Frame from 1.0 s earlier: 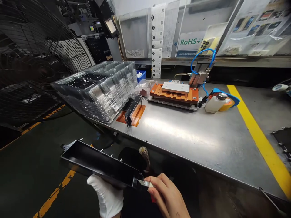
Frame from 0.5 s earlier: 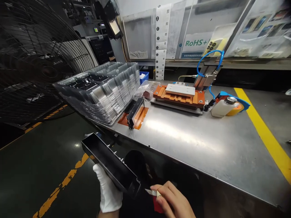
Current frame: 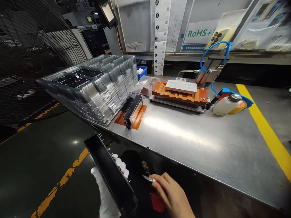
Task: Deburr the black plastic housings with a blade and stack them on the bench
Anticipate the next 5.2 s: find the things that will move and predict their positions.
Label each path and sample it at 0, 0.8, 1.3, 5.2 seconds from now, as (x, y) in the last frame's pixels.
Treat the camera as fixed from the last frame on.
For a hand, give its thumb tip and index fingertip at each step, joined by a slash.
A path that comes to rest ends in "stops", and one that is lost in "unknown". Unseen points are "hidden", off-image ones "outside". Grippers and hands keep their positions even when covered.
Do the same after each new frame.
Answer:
black plastic housing: (110, 174) (119, 170) (115, 177) (131, 188)
metal deburring blade: (150, 179) (145, 191) (152, 178) (141, 177)
left hand: (94, 169)/(114, 157) (106, 164)/(121, 162) (102, 167)/(117, 159) (119, 185)/(124, 183)
right hand: (156, 185)/(150, 179) (148, 195)/(142, 188) (156, 183)/(151, 181) (142, 183)/(140, 187)

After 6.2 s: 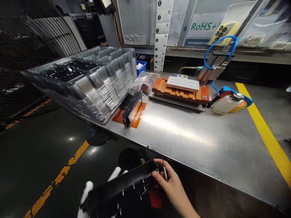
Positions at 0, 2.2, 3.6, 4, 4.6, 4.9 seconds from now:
black plastic housing: (122, 191) hidden hidden hidden (111, 186) (134, 187)
metal deburring blade: (165, 171) (155, 158) (135, 203) (146, 203) (161, 202) (154, 171)
right hand: (153, 171)/(152, 162) (157, 160)/(152, 153) (138, 208)/(133, 199) unknown

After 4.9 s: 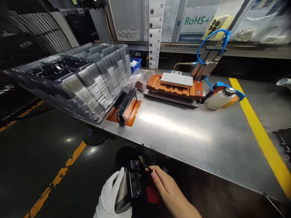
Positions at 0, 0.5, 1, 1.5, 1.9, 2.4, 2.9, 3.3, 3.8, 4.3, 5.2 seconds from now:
black plastic housing: (129, 185) (133, 193) (134, 193) (135, 194) (132, 190) (131, 187) (130, 185) (132, 192) (130, 184) (122, 177) (112, 180)
metal deburring blade: (148, 168) (149, 176) (149, 174) (153, 171) (156, 172) (151, 194) (153, 198) (158, 166) (166, 162) (160, 181) (146, 181)
left hand: (132, 193)/(125, 170) (124, 194)/(127, 177) (125, 193)/(127, 173) (128, 197)/(127, 172) (125, 193)/(124, 171) (126, 194)/(123, 171) (125, 189)/(122, 168) (120, 189)/(128, 173) (119, 193)/(125, 167) (113, 184)/(120, 162) (109, 180)/(125, 160)
right hand: (152, 174)/(145, 173) (145, 183)/(153, 185) (152, 177)/(147, 183) (155, 169)/(150, 176) (155, 173)/(148, 178) (151, 198)/(150, 206) (143, 201)/(154, 202) (147, 172)/(152, 170) (157, 163)/(155, 163) (149, 184)/(147, 183) (148, 183)/(143, 195)

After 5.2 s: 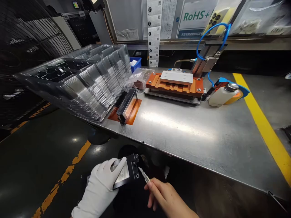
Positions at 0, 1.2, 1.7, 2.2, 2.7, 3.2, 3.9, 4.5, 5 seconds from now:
black plastic housing: (114, 177) (112, 180) (110, 184) (112, 186) (116, 183) (116, 181) (115, 181) (124, 181) (116, 175)
metal deburring blade: (146, 178) (149, 174) (149, 177) (150, 180) (148, 185) (146, 185) (155, 179) (154, 184) (147, 184)
left hand: (111, 177)/(126, 158) (110, 181)/(128, 163) (106, 189)/(130, 170) (106, 192)/(133, 175) (111, 188)/(130, 167) (110, 186)/(129, 165) (111, 185)/(127, 164) (120, 183)/(123, 166) (100, 176)/(117, 171)
right hand: (148, 180)/(143, 192) (153, 176)/(147, 165) (154, 175)/(146, 168) (153, 178)/(144, 171) (148, 185)/(144, 199) (144, 184)/(140, 196) (152, 177)/(145, 186) (143, 195)/(147, 186) (151, 176)/(143, 189)

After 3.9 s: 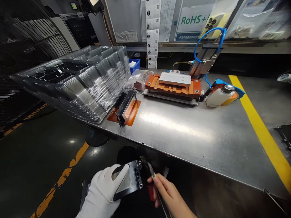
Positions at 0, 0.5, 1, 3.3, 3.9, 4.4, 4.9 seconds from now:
black plastic housing: (115, 183) (124, 183) (116, 177) hidden hidden (117, 176) (116, 175)
metal deburring blade: (155, 180) (154, 186) (147, 186) (142, 174) (141, 172) (151, 171) (137, 181)
left hand: (111, 187)/(127, 165) (120, 185)/(123, 167) (99, 178)/(117, 172) unknown
right hand: (152, 178)/(145, 187) (144, 197)/(147, 187) (152, 177)/(143, 191) (132, 194)/(143, 184) (136, 183)/(143, 177) (143, 173)/(144, 170) (125, 204)/(138, 191)

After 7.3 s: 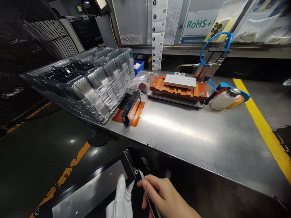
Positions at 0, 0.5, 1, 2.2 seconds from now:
metal deburring blade: (146, 189) (144, 189) (166, 174) (167, 167)
right hand: (141, 179)/(137, 190) (138, 180)/(136, 196) (145, 177)/(145, 169) (139, 190)/(149, 178)

